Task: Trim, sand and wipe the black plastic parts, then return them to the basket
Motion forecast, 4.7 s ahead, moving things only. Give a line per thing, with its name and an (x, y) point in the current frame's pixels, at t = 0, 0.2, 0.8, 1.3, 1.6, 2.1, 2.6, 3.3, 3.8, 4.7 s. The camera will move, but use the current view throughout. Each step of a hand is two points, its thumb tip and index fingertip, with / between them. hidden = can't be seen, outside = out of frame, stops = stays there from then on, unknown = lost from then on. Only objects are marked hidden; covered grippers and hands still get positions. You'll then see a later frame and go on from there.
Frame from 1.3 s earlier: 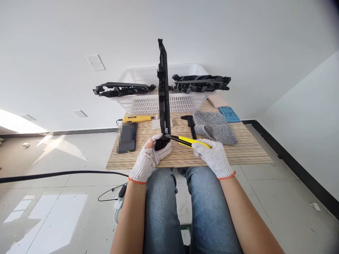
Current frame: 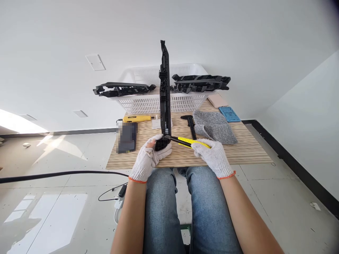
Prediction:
long black plastic part: (165, 98) (165, 98) (167, 98) (168, 98) (168, 98) (170, 98) (170, 100) (169, 105) stops
yellow and black utility knife: (188, 142) (187, 142) (187, 142) (188, 144) (185, 150) (181, 150) (187, 142) (192, 137) stops
left hand: (156, 138)/(162, 136) (157, 138)/(162, 137) (161, 141)/(164, 137) (156, 138)/(164, 136) (155, 138)/(164, 135) (152, 136)/(164, 134) (153, 136)/(164, 135) (168, 146)/(160, 147) (170, 152)/(165, 134) (170, 155)/(166, 134)
right hand: (190, 144)/(190, 146) (190, 144)/(189, 146) (190, 143)/(189, 146) (190, 146)/(190, 149) (188, 150)/(187, 149) (185, 150)/(185, 151) (189, 145)/(188, 147) (197, 139)/(197, 141) stops

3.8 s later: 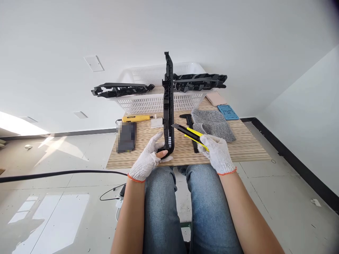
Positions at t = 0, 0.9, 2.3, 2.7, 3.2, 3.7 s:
long black plastic part: (169, 106) (169, 105) (172, 114) (170, 112) (165, 118) (167, 118)
yellow and black utility knife: (192, 135) (191, 135) (197, 131) (194, 132) (198, 135) (199, 137)
left hand: (169, 151)/(164, 134) (168, 154)/(165, 133) (184, 138)/(176, 149) (180, 135)/(176, 146) (175, 141)/(168, 136) (170, 132)/(168, 136)
right hand: (197, 137)/(197, 139) (198, 136)/(197, 140) (201, 126)/(195, 135) (199, 130)/(196, 136) (203, 132)/(199, 137) (205, 133)/(200, 141)

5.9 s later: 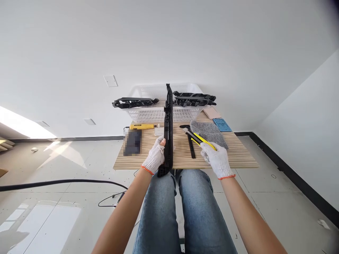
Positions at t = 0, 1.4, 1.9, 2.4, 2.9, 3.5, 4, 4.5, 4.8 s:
long black plastic part: (168, 130) (179, 133) (178, 137) (176, 136) (174, 137) (172, 138) (171, 139) (167, 136) (167, 136)
yellow and black utility knife: (199, 139) (202, 150) (200, 153) (200, 154) (199, 156) (200, 158) (202, 159) (197, 156) (197, 162)
left hand: (167, 137)/(168, 137) (179, 149)/(178, 145) (181, 154)/(179, 149) (175, 154)/(174, 148) (175, 155)/(175, 149) (172, 158)/(174, 152) (171, 157)/(172, 151) (168, 154)/(170, 149) (167, 152)/(170, 148)
right hand: (199, 144)/(201, 147) (204, 152)/(206, 155) (203, 155)/(205, 158) (203, 154)/(205, 159) (202, 155)/(204, 160) (202, 159)/(204, 163) (205, 159)/(207, 164) (201, 158)/(205, 163) (200, 162)/(208, 168)

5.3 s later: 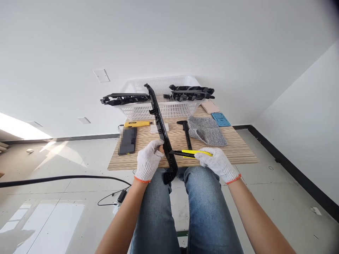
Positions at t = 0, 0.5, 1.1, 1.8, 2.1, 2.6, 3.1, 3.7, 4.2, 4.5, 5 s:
long black plastic part: (163, 133) (167, 130) (164, 133) (156, 129) (156, 124) (153, 131) (154, 129) stops
yellow and black utility knife: (190, 153) (189, 151) (198, 138) (186, 141) (184, 139) (182, 135) (180, 143) (180, 148) (179, 144) (181, 143) (177, 143)
left hand: (161, 147)/(163, 143) (173, 157)/(169, 139) (170, 150)/(156, 129) (158, 133)/(156, 128) (158, 130)/(155, 125) (157, 133)/(154, 125) (159, 133)/(155, 128) (148, 130)/(156, 128) (146, 131)/(156, 129) stops
right hand: (193, 154)/(200, 162) (192, 151)/(198, 160) (202, 137)/(200, 144) (191, 137)/(191, 147) (187, 137)/(192, 146) (187, 131)/(191, 143) (186, 140)/(190, 149) (185, 145)/(189, 151) (182, 142)/(183, 149) (181, 144)/(182, 149) (183, 139)/(182, 144)

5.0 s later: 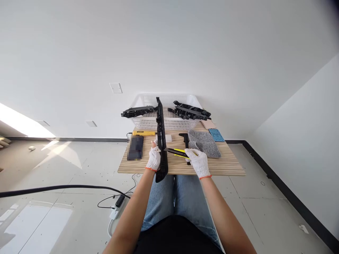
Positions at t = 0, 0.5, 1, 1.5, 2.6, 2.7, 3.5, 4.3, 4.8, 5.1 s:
long black plastic part: (162, 138) (162, 137) (161, 134) (161, 135) (161, 137) (161, 138) (158, 139) (152, 138) (156, 140) (158, 139)
left hand: (153, 138)/(164, 138) (165, 149)/(166, 146) (164, 147)/(165, 144) (165, 147)/(166, 145) (167, 151)/(166, 144) (166, 151)/(165, 145) (161, 148)/(159, 144) (153, 142)/(154, 144) (156, 144)/(157, 146) (159, 145)/(161, 145)
right hand: (184, 150)/(183, 153) (185, 149)/(185, 155) (179, 156)/(181, 154) (179, 156)/(180, 153) (178, 154)/(179, 154) (179, 154)/(180, 154) (181, 153)/(182, 153) (180, 153)/(182, 154) (180, 154)/(181, 155) (176, 157)/(176, 156)

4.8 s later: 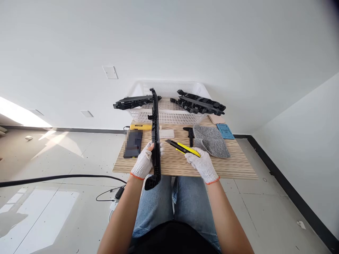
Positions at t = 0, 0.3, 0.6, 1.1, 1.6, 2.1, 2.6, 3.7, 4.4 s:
long black plastic part: (156, 137) (158, 137) (159, 137) (158, 141) (157, 145) (156, 148) (151, 149) (156, 154) (155, 153)
yellow and black utility knife: (183, 147) (178, 152) (178, 150) (177, 151) (181, 148) stops
left hand: (156, 143)/(157, 143) (159, 144)/(162, 143) (167, 157)/(166, 146) (162, 152)/(162, 142) (166, 151)/(161, 147) (160, 145)/(161, 147) (151, 138)/(162, 145) (159, 145)/(157, 146) (158, 144)/(160, 149)

